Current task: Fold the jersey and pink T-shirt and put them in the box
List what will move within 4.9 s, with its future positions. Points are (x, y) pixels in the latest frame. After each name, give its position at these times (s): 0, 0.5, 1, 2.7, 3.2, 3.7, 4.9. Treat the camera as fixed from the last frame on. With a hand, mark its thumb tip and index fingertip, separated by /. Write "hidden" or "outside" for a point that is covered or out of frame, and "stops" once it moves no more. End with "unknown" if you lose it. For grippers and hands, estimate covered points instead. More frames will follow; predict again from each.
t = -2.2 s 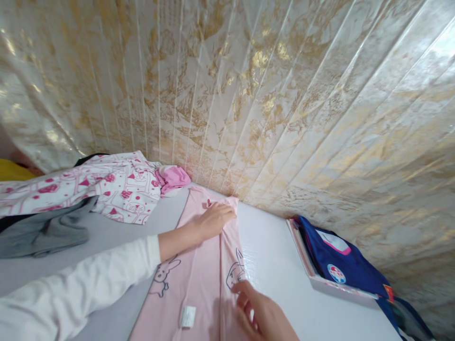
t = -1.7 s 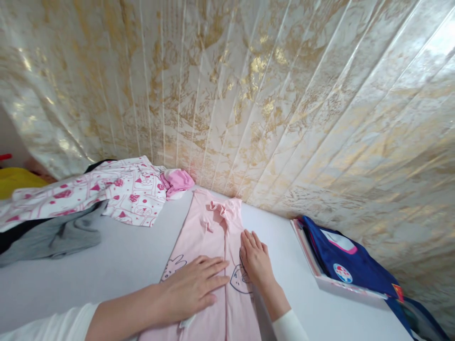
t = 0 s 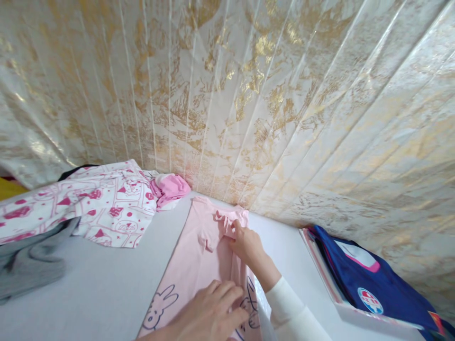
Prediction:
light pink bunny-print T-shirt: (208, 273) (207, 279) (208, 299) (208, 291) (210, 282) (211, 269) (217, 264)
left hand: (239, 338)/(243, 319) outside outside unknown
right hand: (237, 240)/(235, 229) (245, 237)/(241, 230) (237, 310)/(238, 278) (245, 299)/(238, 265) (244, 265)/(245, 241) (258, 240)/(251, 225) (254, 223)/(256, 230)

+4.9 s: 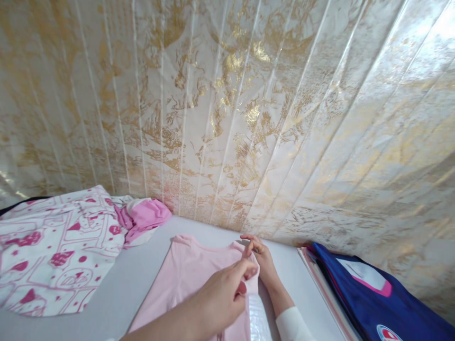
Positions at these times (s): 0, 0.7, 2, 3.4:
light pink bunny-print T-shirt: (199, 317) (199, 314) (214, 318) (206, 314)
left hand: (236, 299)/(257, 277) (235, 292)/(237, 284) (242, 249)/(244, 249) (236, 229)/(236, 238)
right hand: (245, 250)/(248, 259) (252, 255)/(245, 259) (261, 257)/(257, 254) (256, 245)/(249, 239)

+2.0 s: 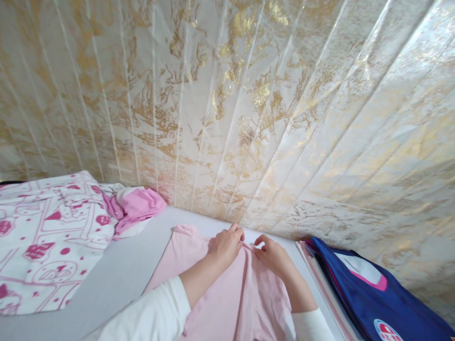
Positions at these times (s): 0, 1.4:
left hand: (241, 242)/(242, 242) (235, 222)/(234, 230)
right hand: (259, 250)/(255, 247) (256, 239)/(248, 232)

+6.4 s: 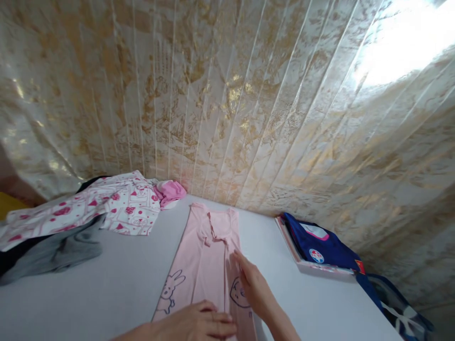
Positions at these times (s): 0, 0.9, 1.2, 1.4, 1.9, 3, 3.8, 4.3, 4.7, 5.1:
light pink bunny-print T-shirt: (208, 270) (206, 281) (204, 284) (203, 282) (208, 261) (210, 273) (209, 260) (209, 257) (206, 263) (207, 262)
left hand: outside (185, 332)/(200, 295) outside/(193, 318) (220, 337)/(226, 326) (229, 273)/(229, 273) (240, 218)/(238, 218) (235, 287)/(236, 284) (235, 286)/(246, 282) (234, 292)/(249, 288) (232, 282)/(242, 278)
right hand: (244, 273)/(233, 255) (224, 336)/(229, 298) (235, 323)/(230, 299) (242, 227)/(237, 224) (243, 229)/(239, 222) (244, 229)/(241, 222) (241, 241)/(240, 243) (245, 240)/(240, 233) (237, 226)/(241, 219) (238, 255)/(244, 232)

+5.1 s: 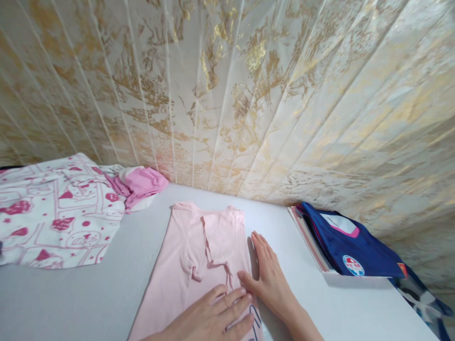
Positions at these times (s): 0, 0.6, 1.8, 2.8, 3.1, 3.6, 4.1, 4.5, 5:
left hand: (239, 332)/(253, 317) outside/(253, 300) (246, 340)/(255, 313) (245, 219)/(244, 222) (246, 238)/(255, 235) (210, 259)/(222, 258) (203, 222)/(214, 226) (206, 214)/(212, 219) (212, 260)/(224, 257)
right hand: (243, 268)/(251, 236) (240, 218)/(249, 206) (249, 249)/(251, 229) (231, 303)/(230, 280) (234, 303)/(235, 281) (237, 276)/(230, 270) (236, 265)/(228, 264) (238, 265)/(229, 262) (242, 265)/(234, 263)

